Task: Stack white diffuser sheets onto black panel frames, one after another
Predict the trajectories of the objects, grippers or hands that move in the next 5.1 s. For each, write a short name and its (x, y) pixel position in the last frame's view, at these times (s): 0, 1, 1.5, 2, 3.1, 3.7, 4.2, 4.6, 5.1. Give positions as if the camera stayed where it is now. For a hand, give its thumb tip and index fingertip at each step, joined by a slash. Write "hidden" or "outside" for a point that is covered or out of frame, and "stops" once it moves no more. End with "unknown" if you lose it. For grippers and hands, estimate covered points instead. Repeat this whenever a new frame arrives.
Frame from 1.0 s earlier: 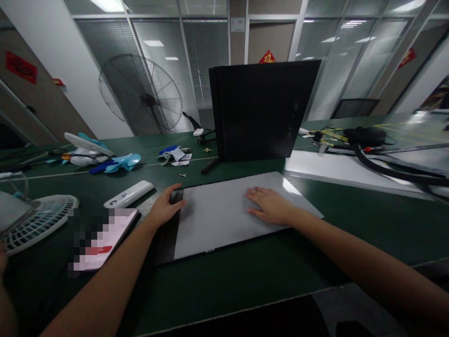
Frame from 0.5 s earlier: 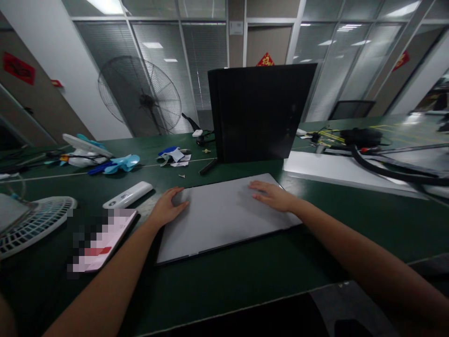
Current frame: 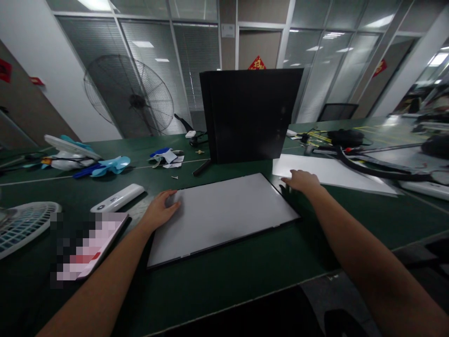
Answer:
opaque white sheet: (330, 173) (336, 183) (338, 184) (338, 183) (229, 209) (218, 213) stops
left hand: (179, 202)/(176, 193) (180, 202)/(178, 194) (180, 202)/(178, 194) (180, 202)/(178, 193) (175, 198)/(173, 191) (171, 198)/(164, 195) stops
right hand: (281, 178)/(291, 174) (285, 177)/(296, 175) (279, 177)/(294, 176) (294, 163)/(306, 163) (244, 199)/(244, 197) (239, 209)/(235, 204) (239, 206)/(237, 203) (276, 177)/(279, 171) (278, 178)/(289, 174)

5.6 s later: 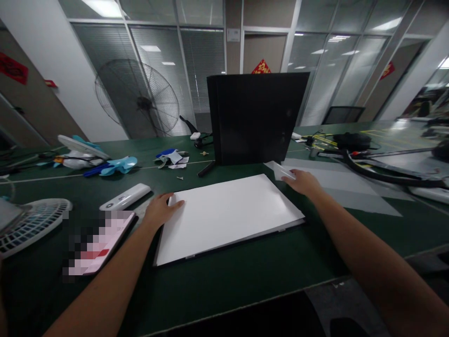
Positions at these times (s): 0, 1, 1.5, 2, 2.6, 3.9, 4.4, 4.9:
translucent diffuser film: (331, 187) (266, 194) (229, 212) (226, 215) stops
translucent diffuser film: (351, 176) (351, 176) (351, 176) (351, 176) (351, 176) (337, 181) (342, 182) (309, 181)
right hand: (283, 177)/(290, 174) (264, 189)/(265, 181) (246, 202)/(243, 192) (252, 201)/(250, 191) (269, 189)/(268, 183) (288, 186)/(296, 178) (290, 184)/(297, 177) (276, 183)/(276, 176)

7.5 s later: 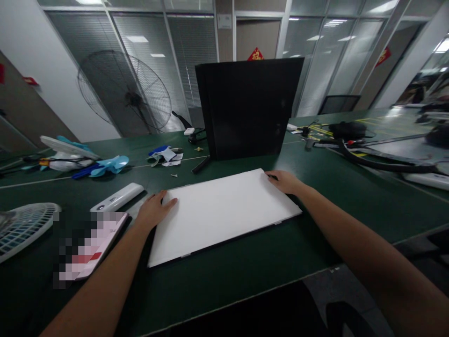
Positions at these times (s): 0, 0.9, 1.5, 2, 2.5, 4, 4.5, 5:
black panel frame: hidden hidden hidden hidden (220, 216) (224, 213) (249, 199) (250, 195)
opaque white sheet: (221, 213) (221, 213) (221, 213) (221, 213) (221, 213) (223, 210) (247, 194) (246, 192)
translucent diffuser film: (221, 213) (218, 213) (218, 213) (218, 213) (220, 213) (224, 210) (248, 194) (249, 191)
left hand: (174, 199)/(165, 193) (177, 200)/(165, 192) (177, 200)/(165, 193) (176, 199)/(164, 193) (178, 200)/(165, 193) (176, 201)/(165, 193) (202, 239)/(212, 211) (200, 219)/(204, 215)
right hand: (269, 177)/(264, 173) (270, 184)/(266, 177) (284, 195)/(276, 176) (282, 195)/(274, 177) (272, 183)/(272, 183) (270, 178)/(266, 174) (287, 173)/(284, 172) (306, 171)/(305, 170)

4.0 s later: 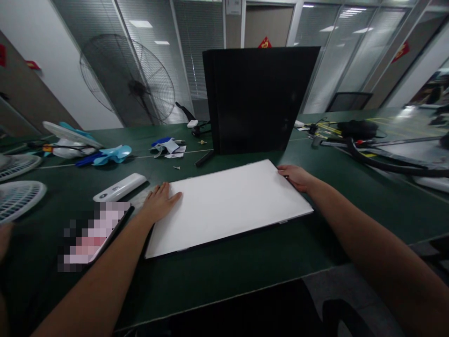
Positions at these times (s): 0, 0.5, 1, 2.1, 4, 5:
black panel frame: (226, 208) (253, 194) (256, 191) (332, 219) (364, 154) (362, 164)
opaque white sheet: (226, 205) (252, 190) (253, 187) (326, 207) hidden hidden
translucent diffuser film: (226, 205) (252, 190) (253, 187) (326, 207) hidden hidden
left hand: (179, 193)/(167, 185) (205, 232)/(215, 205) (203, 212)/(207, 208) (211, 207)/(215, 190) (184, 189)/(174, 177) (183, 189)/(175, 178)
right hand: (275, 175)/(270, 170) (293, 170)/(289, 170) (313, 169)/(312, 168) (364, 246)/(323, 232) (371, 128)/(381, 122) (380, 149)/(376, 145)

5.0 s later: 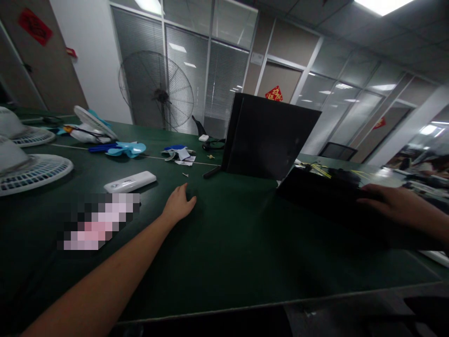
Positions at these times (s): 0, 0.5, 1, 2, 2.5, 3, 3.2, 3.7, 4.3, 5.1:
black panel frame: (347, 208) (341, 208) (288, 266) (224, 226) (223, 226) (223, 226) (223, 226) (223, 226) (223, 226) hidden
opaque white sheet: hidden hidden (323, 218) (327, 220) (325, 223) (321, 216) (326, 217) (247, 219) (224, 226) (225, 223)
left hand: (194, 196)/(187, 184) (194, 196)/(186, 184) (189, 186)/(187, 190) (194, 203)/(188, 190) (195, 202)/(187, 190) (195, 203)/(188, 192) (195, 202)/(188, 192) (192, 190)/(190, 192) (192, 203)/(184, 190) (191, 201)/(185, 190)
right hand: (362, 198)/(359, 194) (379, 201)/(376, 197) (330, 314)/(296, 287) (268, 198)/(268, 196) (266, 203)/(267, 206) (268, 202)/(267, 204) (278, 198)/(278, 197) (228, 256)/(214, 230) (238, 230)/(233, 221) (279, 210)/(277, 198)

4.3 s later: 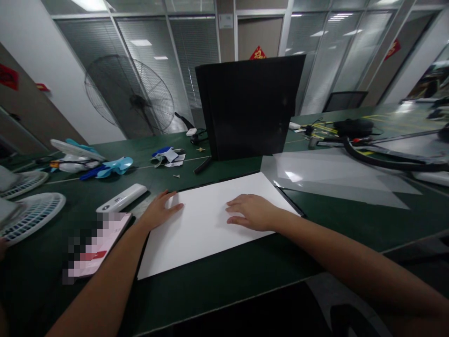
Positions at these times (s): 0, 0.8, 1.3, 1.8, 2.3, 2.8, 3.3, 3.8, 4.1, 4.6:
translucent diffuser film: (330, 180) (332, 177) (334, 177) (279, 199) (263, 201) (231, 214) (225, 213) (218, 216) (215, 217) (213, 219)
left hand: (182, 204)/(175, 193) (181, 202)/(175, 193) (182, 204)/(172, 193) (183, 202)/(169, 191) (162, 200)/(161, 197) (162, 201)/(162, 198) (166, 201)/(161, 198) (164, 201)/(161, 200) (162, 201)/(161, 201) (164, 197)/(162, 197)
right hand: (227, 222)/(225, 212) (278, 186)/(274, 173) (285, 167)/(285, 158) (236, 223)/(227, 206) (238, 205)/(243, 198) (228, 232)/(219, 209) (231, 224)/(222, 205) (236, 211)/(231, 195) (235, 213)/(230, 196) (232, 218)/(225, 199)

